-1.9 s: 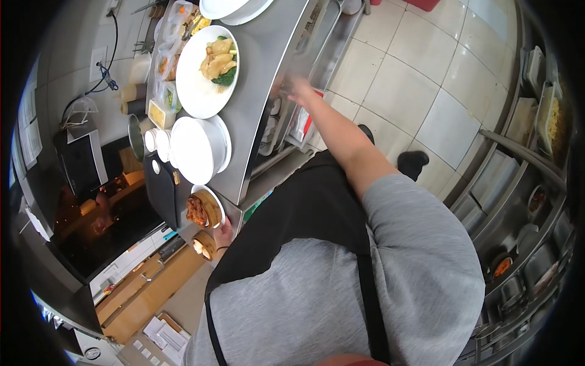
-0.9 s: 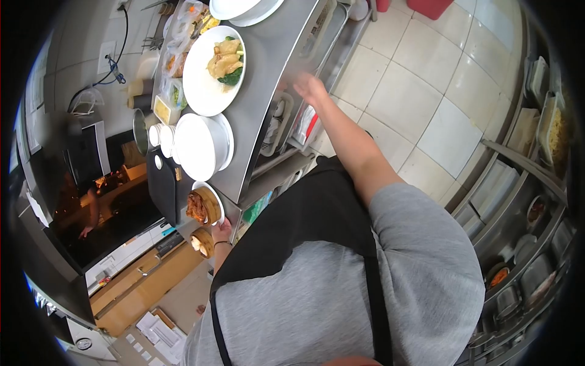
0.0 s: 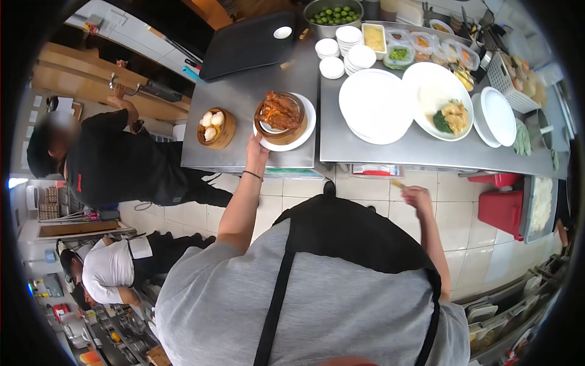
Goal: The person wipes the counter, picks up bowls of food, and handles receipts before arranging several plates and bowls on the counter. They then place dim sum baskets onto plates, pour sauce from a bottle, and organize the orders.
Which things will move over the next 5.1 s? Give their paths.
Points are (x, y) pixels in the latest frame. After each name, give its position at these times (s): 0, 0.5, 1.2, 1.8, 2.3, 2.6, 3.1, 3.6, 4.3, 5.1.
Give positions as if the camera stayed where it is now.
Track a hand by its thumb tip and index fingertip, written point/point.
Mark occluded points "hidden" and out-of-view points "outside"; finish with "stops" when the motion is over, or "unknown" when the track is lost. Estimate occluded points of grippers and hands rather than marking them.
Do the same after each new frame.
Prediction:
white plate with bamboo steamer of chicken feet: (283, 120) (276, 113) (248, 51) (242, 56) (236, 49) (226, 37) stops
small wooden clip tag: (398, 184) (312, 118) (276, 41) (265, 47) (260, 39) (247, 32) stops
green cleaning cloth: (522, 138) (522, 138) (522, 138) (522, 138) (522, 138) (522, 138) (522, 138) (522, 138) (522, 132) (520, 151)
left hand: (259, 129)/(260, 123) (237, 119)/(240, 109) (222, 55)/(222, 52) (224, 57)/(228, 55) (216, 39)/(219, 37) outside unknown
right hand: (407, 185)/(406, 188) (302, 110)/(303, 116) (405, 85)/(405, 84) (470, 125)/(472, 121) (463, 15)/(460, 11) unknown

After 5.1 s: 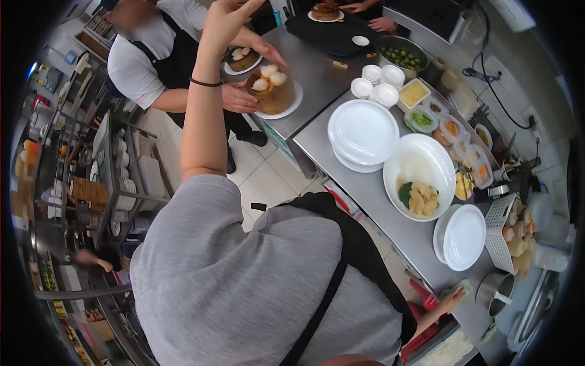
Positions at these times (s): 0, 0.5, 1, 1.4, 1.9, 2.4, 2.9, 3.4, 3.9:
green cleaning cloth: (463, 289) (433, 270) (313, 117) (318, 123) stops
squeeze bottle of brown sauce: (451, 81) (451, 81) (451, 81) (451, 81) (448, 80) (443, 81) (296, 62) (286, 61) (283, 77)
bamboo steamer of dumplings: (270, 83) (270, 83) (270, 83) (270, 83) (270, 83) (270, 83) (270, 83) (276, 74) (270, 43)
left hand: outside (200, 34)/(201, 34) (230, 61)/(232, 61) (240, 98)/(240, 101) (261, 107)/(265, 110) (242, 94)/(244, 95) (224, 67)/(228, 68) (252, 60)/(256, 64) (252, 39)/(257, 40)
right hand: (460, 286)/(466, 287) (426, 274)/(431, 268) (303, 112)/(301, 104) (410, 94)/(420, 90) (441, 72)/(462, 78) (444, 65)/(469, 71) (294, 73)/(290, 52) (293, 73)/(296, 53) (291, 87)/(296, 70)

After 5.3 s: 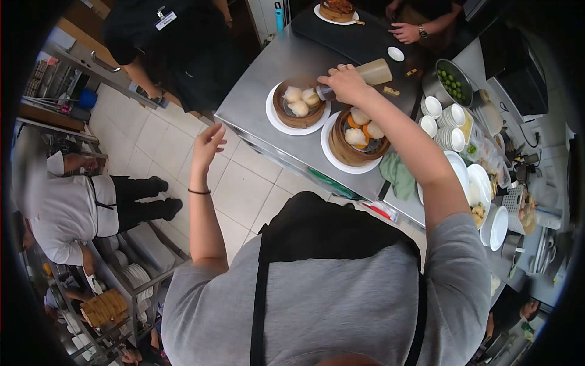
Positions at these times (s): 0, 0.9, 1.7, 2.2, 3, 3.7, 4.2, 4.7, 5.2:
squeeze bottle of brown sauce: (356, 79) (489, 142) (488, 110) stops
small wooden clip tag: hidden hidden hidden hidden hidden hidden (398, 157) (381, 126) (366, 84)
left hand: (225, 126)/(223, 122) (400, 258)/(417, 251) (479, 263)/(474, 259) (479, 194)/(478, 195) (477, 269)/(481, 260) (479, 259)/(480, 251) (303, 120)/(302, 120) (276, 124)/(273, 123) (277, 101)/(273, 97)
right hand: (339, 87)/(325, 78) (496, 147)/(511, 136) (495, 115)/(505, 115) (488, 246)/(488, 240) (407, 217)/(412, 206) (403, 215)/(405, 210) (425, 164)/(424, 162) (390, 125)/(392, 125) (377, 134)/(377, 131)

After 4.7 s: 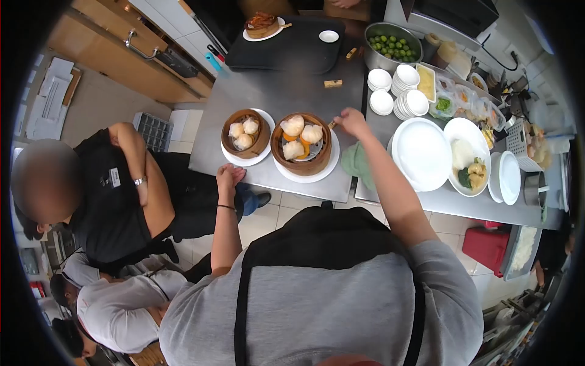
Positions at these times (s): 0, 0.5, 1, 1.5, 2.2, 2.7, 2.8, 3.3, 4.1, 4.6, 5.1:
small wooden clip tag: (333, 124) (301, 91) stops
small wooden clip tag: (333, 83) (333, 83) (329, 86) (355, 82) (400, 77) (438, 113) hidden hidden hidden hidden hidden
small wooden clip tag: (351, 53) (351, 53) (351, 53) (352, 47) (401, 77) (443, 112) hidden hidden hidden hidden hidden
left hand: (232, 163)/(231, 162) (230, 141)/(226, 138) (224, 124)/(223, 122) (224, 123)/(222, 122) (219, 129)/(218, 128) (249, 101)/(246, 96) (288, 99)/(284, 93) (470, 112)/(465, 105) unknown
right hand: (337, 120)/(341, 118) (328, 135)/(329, 131) (332, 78)/(334, 74) (346, 49)/(350, 47) (404, 78)/(405, 77) (452, 111)/(452, 107) (457, 109)/(458, 102) (531, 105)/(528, 96) unknown

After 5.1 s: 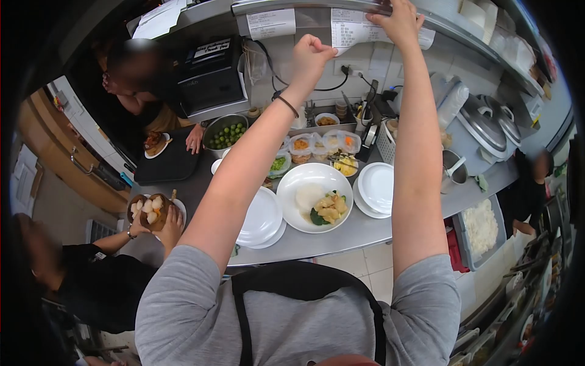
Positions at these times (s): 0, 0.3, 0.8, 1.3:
left hand: (337, 48)/(322, 45) (336, 48)/(322, 46) (335, 30)/(324, 35) (330, 33)/(318, 31)

